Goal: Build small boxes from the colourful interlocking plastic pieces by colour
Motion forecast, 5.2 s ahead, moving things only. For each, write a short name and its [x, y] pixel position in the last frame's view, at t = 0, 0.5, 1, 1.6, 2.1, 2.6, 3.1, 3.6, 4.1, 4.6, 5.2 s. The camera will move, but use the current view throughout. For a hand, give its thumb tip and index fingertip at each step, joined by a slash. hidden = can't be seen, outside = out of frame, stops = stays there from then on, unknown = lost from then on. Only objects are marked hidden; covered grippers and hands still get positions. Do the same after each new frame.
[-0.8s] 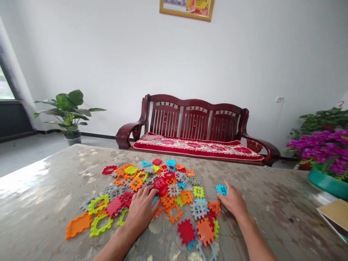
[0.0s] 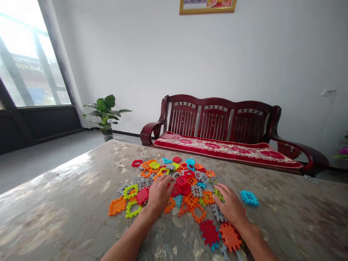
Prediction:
dark red solid piece: [209, 232] [209, 232] [209, 232] [209, 232] [210, 230] [201, 210] [193, 201] [196, 203] [185, 194] stops
blue piece with round hole: [215, 244] [215, 244] [215, 244] [215, 244] [211, 225] [207, 208] [199, 195] [205, 200] [259, 187] [255, 191] [250, 194]
pale blue solid piece: [178, 201] [179, 201] [179, 194] [183, 192] [186, 189] stops
left hand: [172, 182]/[174, 183] [172, 203]/[175, 200] [173, 204]/[176, 196] [178, 195]/[181, 191] [215, 246]/[209, 220] [209, 220]/[204, 206] [193, 187]/[204, 193] [199, 193]/[204, 196] [189, 198]/[188, 184] [187, 200]/[186, 186] [187, 200]/[186, 186]
right hand: [216, 194]/[214, 187] [216, 194]/[213, 190] [217, 194]/[213, 191] [216, 194]/[212, 191] [219, 190]/[213, 189] [217, 189]/[212, 186] [199, 208]/[198, 184] [204, 204]/[198, 188] [257, 184]/[256, 181] [253, 193]/[249, 185] [254, 204]/[248, 186]

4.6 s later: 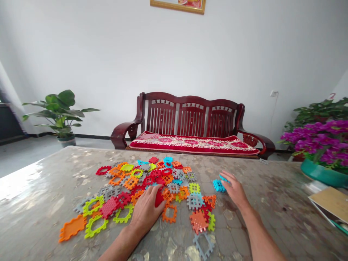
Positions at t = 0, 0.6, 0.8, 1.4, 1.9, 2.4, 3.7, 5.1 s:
dark red solid piece: [159, 196] [159, 196] [159, 196] [160, 197] [161, 204] [161, 204] [161, 204] hidden
blue open frame piece: [168, 160] [168, 160] [168, 160] [168, 160] [168, 160] [168, 160] [168, 165] [180, 180]
left hand: [162, 200]/[162, 187] [162, 200]/[162, 187] [162, 201]/[162, 187] [163, 203]/[164, 186] [160, 193]/[159, 179] [159, 188]/[157, 188] [165, 172]/[171, 163] [179, 177]/[178, 169]
right hand: [223, 181]/[219, 175] [223, 191]/[219, 176] [222, 190]/[220, 175] [221, 190]/[217, 175] [218, 185]/[214, 173] [191, 191]/[188, 188] [192, 189]/[188, 189] [186, 192]/[184, 189]

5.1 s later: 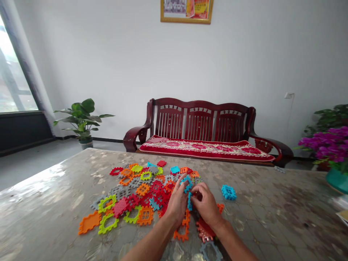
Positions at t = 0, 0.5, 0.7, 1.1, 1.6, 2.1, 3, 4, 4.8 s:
blue square frame piece: [189, 201] [194, 192] [192, 194] [191, 195] [191, 197] [229, 183] [230, 189] [229, 189] hidden
blue open frame piece: [186, 183] [185, 187] [183, 186] [181, 186] [180, 187] [179, 185] [177, 185] [192, 197] [231, 187]
left hand: [185, 181]/[185, 173] [189, 185]/[185, 178] [192, 188]/[182, 176] [190, 187]/[181, 179] [190, 186]/[183, 185] [183, 185]/[179, 181] [183, 186]/[179, 180] [191, 189]/[194, 192] [164, 176]/[165, 172]
right hand: [193, 196]/[191, 194] [199, 190]/[200, 191] [200, 192]/[200, 194] [191, 201]/[189, 186] [193, 204]/[187, 188] [229, 188]/[227, 178] [231, 196]/[229, 181] [198, 204]/[187, 190] [233, 192]/[229, 182]

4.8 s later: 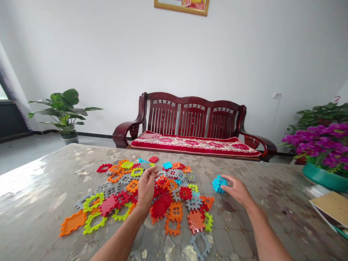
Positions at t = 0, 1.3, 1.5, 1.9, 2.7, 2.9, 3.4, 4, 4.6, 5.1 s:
blue solid piece: [167, 165] [167, 165] [167, 165] [167, 165] [168, 166] [168, 168] [183, 196] [222, 177] [220, 182] [219, 182]
left hand: [156, 172]/[157, 168] [147, 192]/[148, 189] [149, 202]/[152, 189] [161, 181]/[156, 180] [165, 169]/[164, 165] [164, 171]/[166, 169] [178, 194]/[180, 198] [155, 189]/[160, 185] [156, 193]/[161, 193] [157, 184]/[163, 183]
right hand: [223, 186]/[220, 176] [216, 179]/[216, 169] [196, 186]/[194, 178] [190, 191]/[187, 188] [190, 192]/[187, 190] [190, 192]/[188, 186] [182, 203]/[179, 193] [222, 182]/[221, 169] [220, 188]/[220, 173] [213, 178]/[212, 170]

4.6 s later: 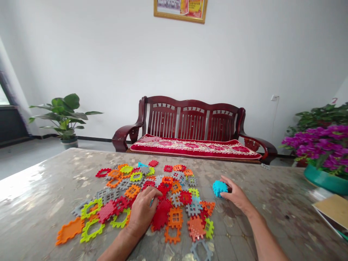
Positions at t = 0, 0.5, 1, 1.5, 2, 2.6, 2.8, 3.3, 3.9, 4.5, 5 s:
blue solid piece: hidden hidden hidden [169, 182] [172, 184] [177, 179] [183, 185] [196, 185] [220, 185] stops
left hand: [155, 198]/[161, 198] [156, 188]/[163, 187] [180, 187]/[182, 179] [154, 183]/[156, 184] [169, 185]/[174, 181] [176, 174]/[172, 183] [182, 182]/[179, 189] [177, 186]/[179, 188] [168, 189]/[171, 188] [163, 179]/[167, 177] [150, 181]/[149, 171]
right hand: [221, 193]/[220, 176] [213, 182]/[212, 174] [192, 195]/[188, 193] [191, 196]/[188, 195] [191, 196]/[188, 195] [189, 196]/[188, 188] [187, 199]/[188, 181] [196, 191]/[196, 178] [222, 188]/[222, 177] [223, 195]/[222, 177] [204, 188]/[200, 181]

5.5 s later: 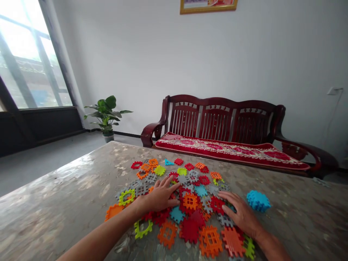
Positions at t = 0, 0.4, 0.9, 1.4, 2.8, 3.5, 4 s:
stack of blue pieces: [258, 202] [258, 202] [258, 202] [258, 202] [256, 197] [257, 184] [258, 181]
blue solid piece: [258, 198] [258, 198] [258, 198] [258, 198] [257, 194] [257, 181] [259, 178]
pale blue solid piece: [177, 215] [177, 215] [182, 206] [171, 191] stops
left hand: [178, 202]/[180, 183] [178, 207]/[180, 198] [179, 206]/[183, 206] [156, 188]/[159, 179] [156, 190]/[157, 183] stops
right hand: [223, 206]/[218, 196] [223, 206]/[218, 196] [223, 206]/[218, 197] [223, 204]/[219, 201] [256, 204]/[254, 182] [255, 189]/[258, 173] [256, 185]/[261, 172]

